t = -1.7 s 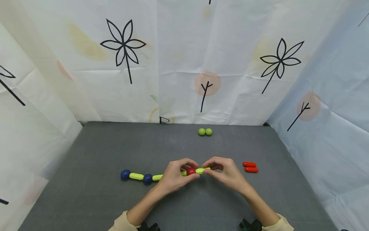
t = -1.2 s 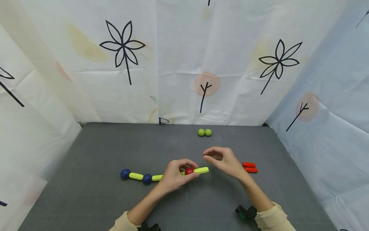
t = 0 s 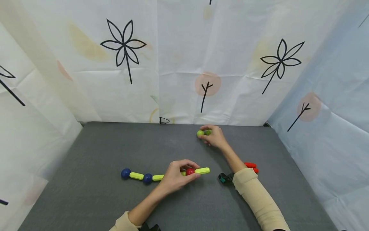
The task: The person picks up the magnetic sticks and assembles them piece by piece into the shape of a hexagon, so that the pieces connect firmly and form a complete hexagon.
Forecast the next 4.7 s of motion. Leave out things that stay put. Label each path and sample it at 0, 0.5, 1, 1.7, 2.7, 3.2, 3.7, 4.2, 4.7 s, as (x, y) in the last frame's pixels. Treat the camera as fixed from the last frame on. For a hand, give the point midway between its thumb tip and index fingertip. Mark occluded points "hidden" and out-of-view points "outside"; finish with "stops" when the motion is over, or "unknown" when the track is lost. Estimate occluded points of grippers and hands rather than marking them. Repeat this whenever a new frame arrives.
chain of yellow magnetic sticks with blue and red balls: (166, 176) (166, 176) (166, 175) (165, 173) (169, 167) (168, 168) (170, 165) (171, 157) (171, 155)
green magnetic ball: (200, 133) (206, 139) (214, 160) (213, 166) (213, 163) (212, 164) (213, 162) (212, 159) (212, 154)
left hand: (199, 173) (199, 173) (199, 173) (198, 170) (160, 163) (148, 174) (156, 174) (163, 172) (163, 159)
right hand: (199, 133) (204, 140) (213, 162) (210, 167) (207, 164) (207, 164) (207, 163) (206, 160) (207, 155)

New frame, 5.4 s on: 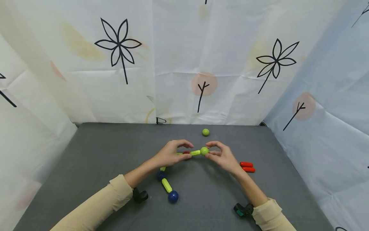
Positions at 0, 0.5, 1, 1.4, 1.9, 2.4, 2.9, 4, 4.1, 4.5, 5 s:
chain of yellow magnetic sticks with blue and red balls: (168, 157) (164, 156) (164, 155) (164, 156) (164, 156) (164, 156) (162, 156) stops
red magnetic stick: (246, 164) (246, 164) (246, 164) (246, 164) (245, 159) (221, 153) (212, 155) (210, 158) stops
left hand: (191, 153) (201, 153) (202, 154) (202, 156) (202, 155) (202, 154) (201, 155) (205, 159) stops
right hand: (205, 151) (204, 152) (219, 153) (245, 162) (245, 160) (222, 155) (210, 156) (211, 139) (210, 134) (205, 131) (207, 132)

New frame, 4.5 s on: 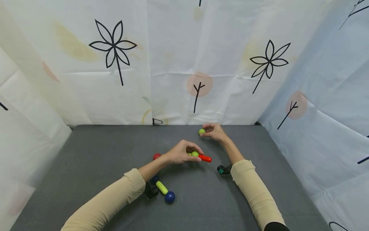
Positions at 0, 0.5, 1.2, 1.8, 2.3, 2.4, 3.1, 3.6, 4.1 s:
green magnetic ball: (202, 132) (204, 132) (217, 156) (214, 164) (212, 169) stops
left hand: (201, 158) (201, 159) (199, 157) (200, 159) (200, 159) (201, 160) (209, 167) stops
right hand: (201, 131) (203, 132) (215, 158) (211, 167) (208, 170) (209, 170) (212, 168) (224, 165) (243, 169)

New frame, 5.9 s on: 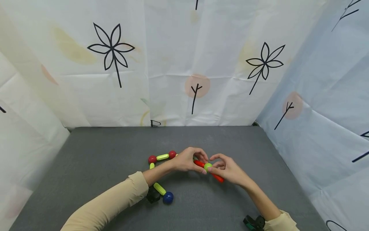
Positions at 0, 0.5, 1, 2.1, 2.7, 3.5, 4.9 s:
chain of yellow magnetic sticks with blue and red balls: (152, 160) (151, 160) (150, 160) (144, 165) (146, 169) (151, 171) (154, 164)
green magnetic ball: hidden (191, 160) (188, 162) (182, 156) (180, 151) (180, 151) (185, 148)
green magnetic ball: (208, 167) (206, 168) (201, 174) (192, 169) (187, 167) (187, 168) (197, 161)
red magnetic stick: (199, 164) (198, 165) (194, 168) (186, 162) (183, 158) (183, 159) (190, 155)
red magnetic stick: (217, 177) (215, 178) (208, 185) (195, 182) (186, 179) (185, 179) (194, 172)
left hand: (206, 168) (194, 163) (176, 177) (169, 192) (178, 190) (167, 175) (163, 157)
right hand: (209, 166) (204, 169) (200, 173) (189, 170) (184, 168) (185, 168) (189, 158)

